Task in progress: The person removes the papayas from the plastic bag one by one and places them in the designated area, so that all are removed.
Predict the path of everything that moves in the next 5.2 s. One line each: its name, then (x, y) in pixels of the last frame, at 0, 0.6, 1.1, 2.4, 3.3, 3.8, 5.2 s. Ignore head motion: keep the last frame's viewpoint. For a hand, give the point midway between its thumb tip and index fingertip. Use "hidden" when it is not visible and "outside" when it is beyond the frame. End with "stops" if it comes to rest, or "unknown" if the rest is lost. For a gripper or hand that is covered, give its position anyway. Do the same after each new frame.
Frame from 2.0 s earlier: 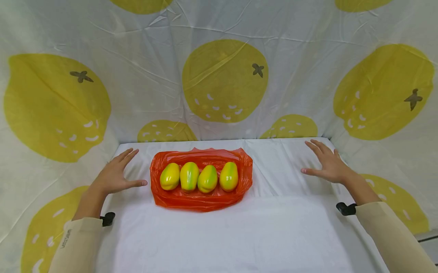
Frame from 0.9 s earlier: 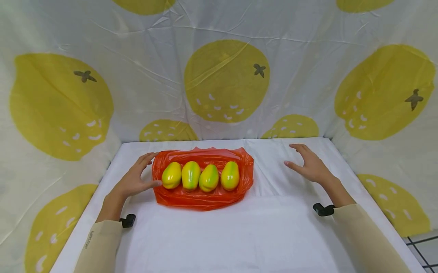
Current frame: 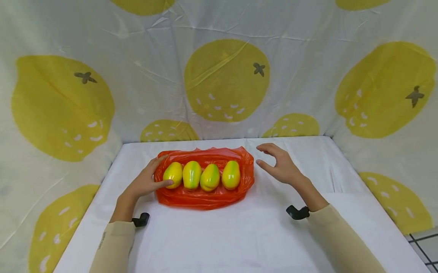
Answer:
yellow-green papaya: (231, 175) (231, 175) (231, 175) (232, 172) (246, 163) (256, 163) (270, 173)
right hand: (253, 156) (232, 166) (232, 169) (228, 173) (243, 164) (253, 164) (267, 172)

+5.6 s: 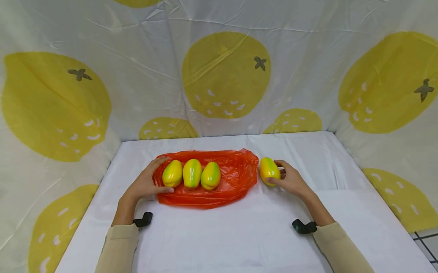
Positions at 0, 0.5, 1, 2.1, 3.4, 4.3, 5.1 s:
right hand: (266, 170) (269, 166) (272, 164) (267, 159) (233, 160) (212, 171) (204, 175)

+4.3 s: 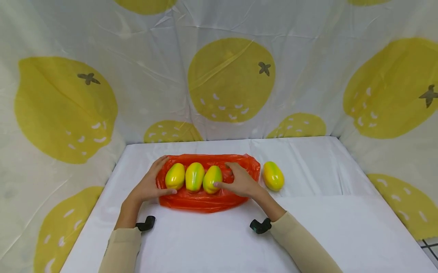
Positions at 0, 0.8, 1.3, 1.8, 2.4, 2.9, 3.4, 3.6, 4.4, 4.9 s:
yellow-green papaya: (212, 180) (212, 179) (219, 178) (221, 176) (226, 173) (234, 172) (243, 169) (247, 168) (261, 163) (273, 163)
right hand: (215, 174) (208, 179) (213, 178) (217, 177) (222, 175) (230, 172) (239, 169) (244, 169) (259, 164) (271, 163)

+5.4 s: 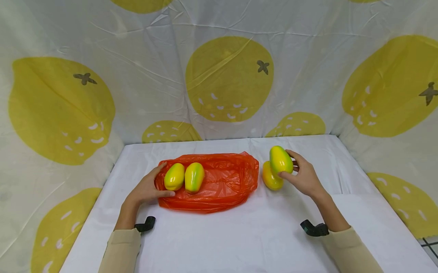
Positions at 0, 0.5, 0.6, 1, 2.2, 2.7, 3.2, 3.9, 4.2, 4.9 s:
yellow-green papaya: (281, 162) (288, 163) (289, 164) (292, 168) (290, 173) stops
right hand: (279, 161) (286, 162) (287, 162) (290, 165) (286, 170) (285, 168) (287, 164) (285, 159) (283, 157) (266, 154)

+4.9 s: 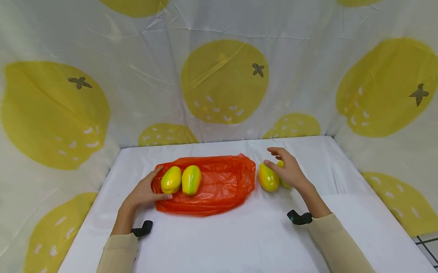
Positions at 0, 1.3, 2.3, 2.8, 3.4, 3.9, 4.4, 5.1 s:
yellow-green papaya: (191, 180) (191, 180) (191, 180) (191, 180) (191, 180) (191, 179) (193, 179) (200, 175)
right hand: (262, 155) (227, 164) (201, 171) (196, 172) (192, 175) (189, 178) (190, 178) (196, 173)

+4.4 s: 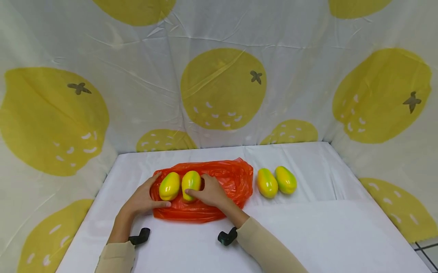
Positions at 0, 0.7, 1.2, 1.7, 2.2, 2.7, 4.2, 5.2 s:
yellow-green papaya: (191, 185) (199, 181) (204, 180) (220, 177) (237, 173) (250, 171) (285, 167) (302, 168)
right hand: (188, 184) (195, 179) (201, 179) (217, 175) (235, 170) (248, 169) (283, 163) (300, 163)

